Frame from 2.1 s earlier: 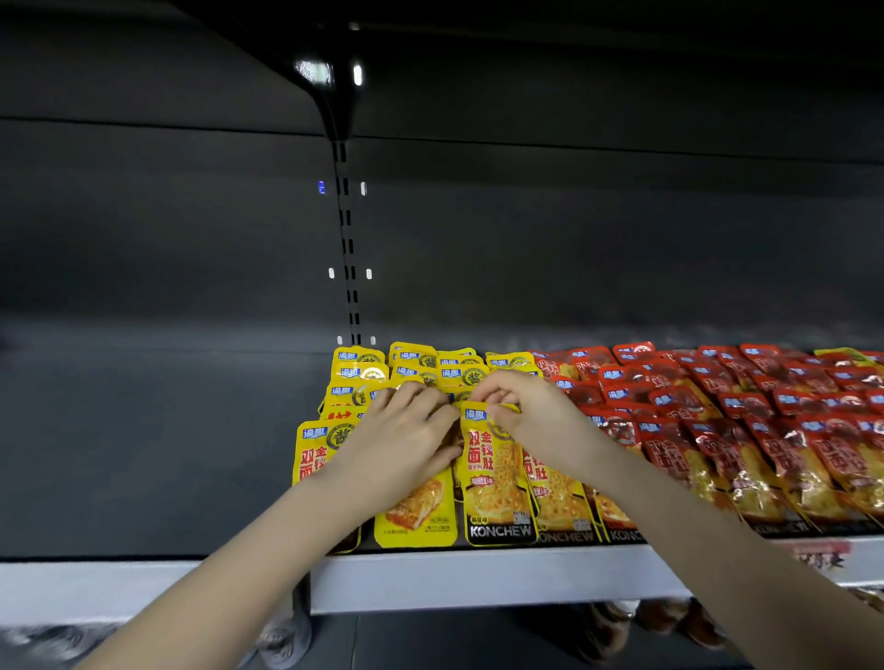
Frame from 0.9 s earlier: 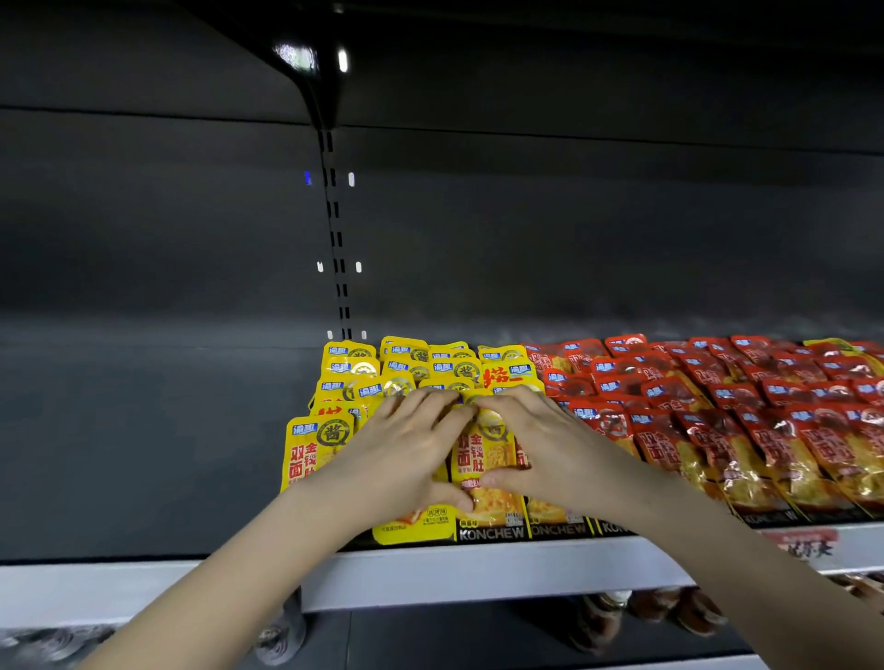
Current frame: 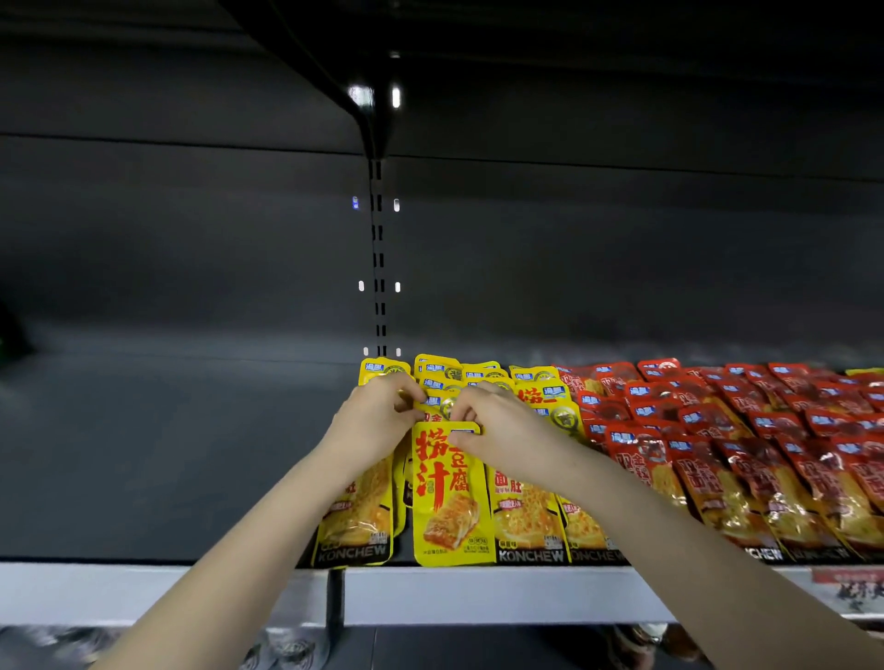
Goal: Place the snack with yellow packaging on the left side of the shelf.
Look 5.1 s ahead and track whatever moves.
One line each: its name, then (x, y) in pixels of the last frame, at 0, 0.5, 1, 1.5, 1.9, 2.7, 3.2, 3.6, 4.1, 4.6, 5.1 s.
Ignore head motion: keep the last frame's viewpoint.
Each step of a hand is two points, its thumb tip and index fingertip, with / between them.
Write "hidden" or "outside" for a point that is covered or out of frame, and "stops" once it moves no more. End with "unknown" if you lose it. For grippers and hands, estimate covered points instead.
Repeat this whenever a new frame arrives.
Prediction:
left hand: (425, 407)/(427, 402) (396, 395)/(418, 390) (400, 388)/(424, 394) (417, 388)/(429, 387) (417, 379)/(434, 379) (420, 403)/(429, 395) (350, 396)/(362, 388) (364, 404)/(358, 415) (346, 382)/(368, 382) (358, 379)/(363, 378) (351, 377)/(359, 374)
right hand: (446, 433)/(450, 423) (467, 386)/(451, 389) (450, 402)/(453, 412) (464, 380)/(454, 389) (458, 379)/(454, 390) (438, 403)/(438, 396) (415, 385)/(409, 393) (398, 400)/(405, 395) (403, 384)/(401, 386) (385, 381)/(391, 384) (390, 368)/(382, 366)

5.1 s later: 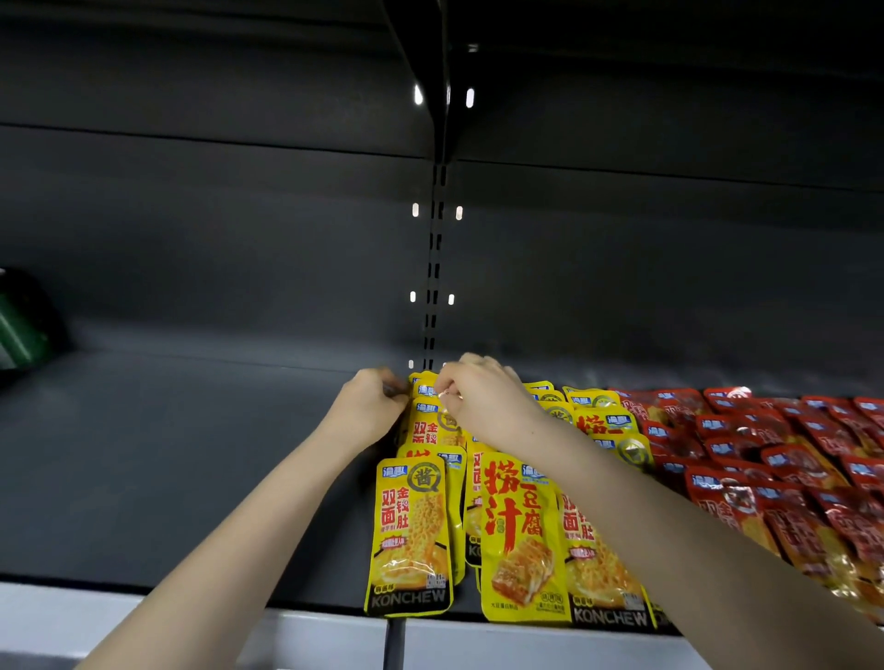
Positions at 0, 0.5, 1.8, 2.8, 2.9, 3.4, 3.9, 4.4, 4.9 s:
yellow KONCHEW snack packet: (410, 535) (410, 535) (426, 524) (429, 513) stops
left hand: (400, 394)/(407, 390) (412, 443)/(400, 457) (419, 439)/(413, 449) (487, 447)/(495, 450) (485, 449)/(488, 448) (548, 428)/(550, 420) (541, 416)/(542, 417) (556, 412)/(562, 419) (549, 406)/(555, 412)
right hand: (443, 387)/(433, 384) (443, 443)/(449, 438) (439, 446)/(432, 428) (504, 465)/(516, 445) (521, 445)/(520, 444) (571, 440)/(571, 440) (581, 435)/(580, 442) (583, 406)/(579, 412) (590, 407)/(572, 410)

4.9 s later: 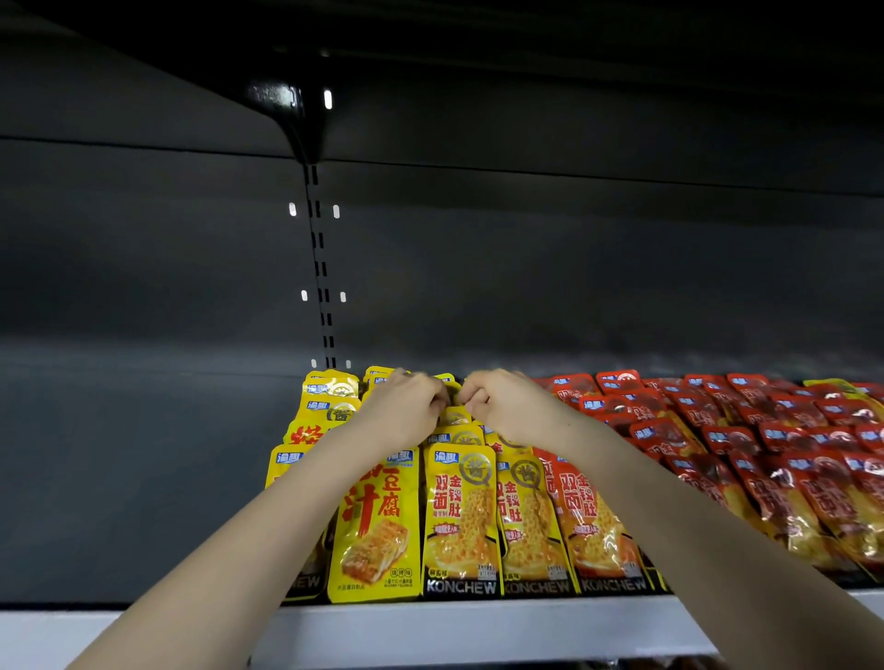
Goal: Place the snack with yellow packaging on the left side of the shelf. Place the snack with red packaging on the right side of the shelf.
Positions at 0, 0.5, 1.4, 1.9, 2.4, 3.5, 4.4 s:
left hand: (437, 396)/(447, 401) (483, 397)/(493, 391) (503, 415)/(505, 402) (503, 485)/(491, 429) (551, 432)/(547, 392) (650, 428)/(644, 407) (542, 403)/(537, 397)
right hand: (472, 394)/(460, 398) (517, 405)/(508, 405) (529, 414)/(516, 411) (499, 461)/(505, 439) (594, 433)/(586, 429) (674, 432)/(659, 409) (569, 399)/(558, 400)

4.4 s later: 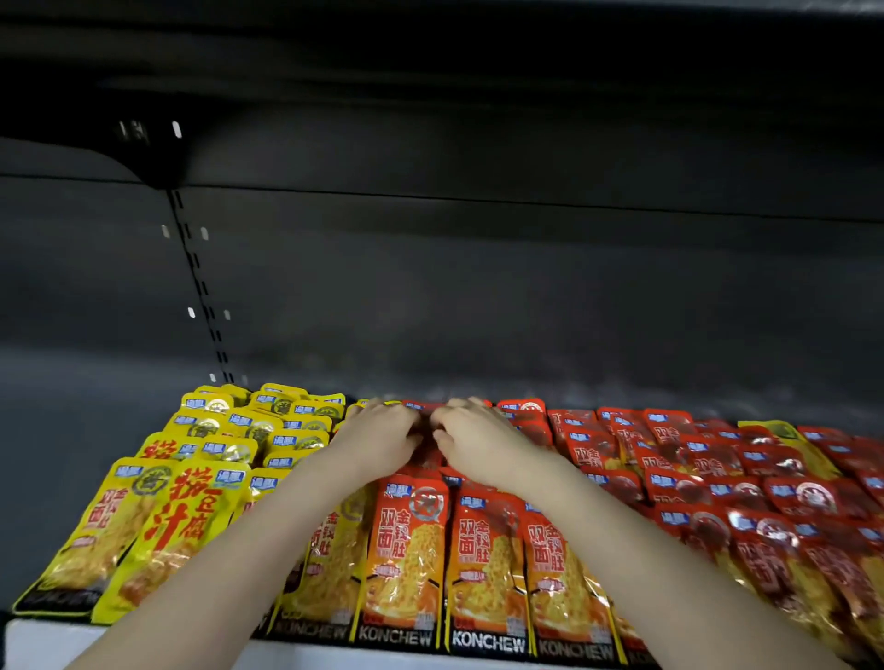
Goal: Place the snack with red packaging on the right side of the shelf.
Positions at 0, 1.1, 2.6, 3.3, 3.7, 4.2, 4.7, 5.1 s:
left hand: (417, 430)/(423, 424) (421, 418)/(423, 407) (422, 421)/(411, 428) (429, 430)/(423, 432) (415, 458)/(413, 456) (407, 468)/(412, 459) (410, 444)/(425, 448) (416, 432)/(425, 431)
right hand: (437, 428)/(436, 428) (433, 409)/(432, 411) (437, 423)/(441, 426) (434, 427)/(432, 430) (431, 472)/(429, 464) (433, 465)/(432, 463) (431, 451)/(432, 455) (433, 444)/(439, 447)

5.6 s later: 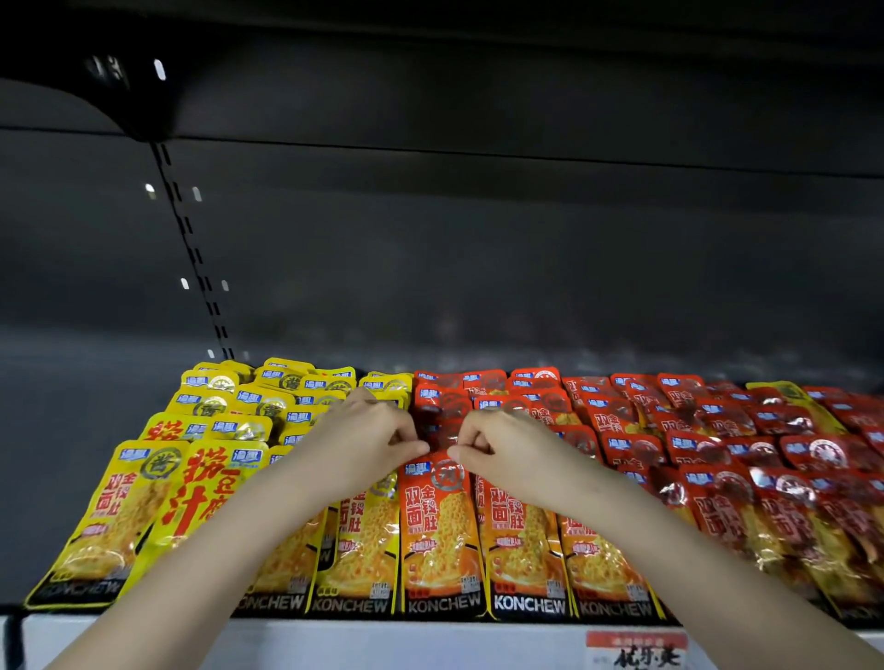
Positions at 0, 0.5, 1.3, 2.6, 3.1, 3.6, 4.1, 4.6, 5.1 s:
left hand: (435, 436)/(424, 437) (441, 444)/(433, 438) (500, 434)/(503, 412) (494, 430)/(498, 422) (476, 437)/(494, 440) (478, 433)/(494, 428) (494, 424)/(510, 417) (471, 413)/(484, 403) (400, 406)/(419, 397)
right hand: (444, 444)/(459, 451) (455, 441)/(468, 451) (518, 468)/(519, 452) (518, 461)/(518, 446) (502, 460)/(495, 456) (514, 439)/(503, 438) (536, 420)/(523, 416) (509, 458)/(508, 443) (489, 457)/(484, 430)

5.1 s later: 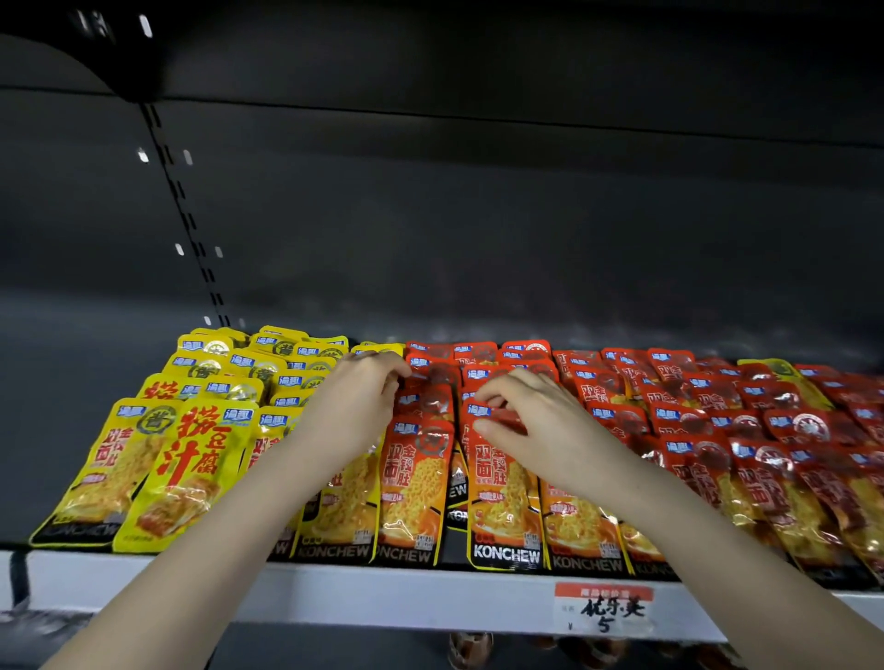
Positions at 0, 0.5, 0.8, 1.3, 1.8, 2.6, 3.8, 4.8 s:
left hand: (388, 372)/(408, 364) (411, 382)/(414, 388) (418, 382)/(420, 386) (427, 372)/(433, 374) (498, 503)/(506, 418) (482, 394)/(483, 371) (480, 377)/(474, 365) (517, 348)/(516, 340)
right hand: (472, 420)/(469, 396) (445, 402)/(453, 411) (449, 396)/(457, 413) (454, 399)/(458, 407) (488, 484)/(488, 400) (529, 394)/(518, 375) (493, 379)/(495, 375) (570, 349)/(561, 358)

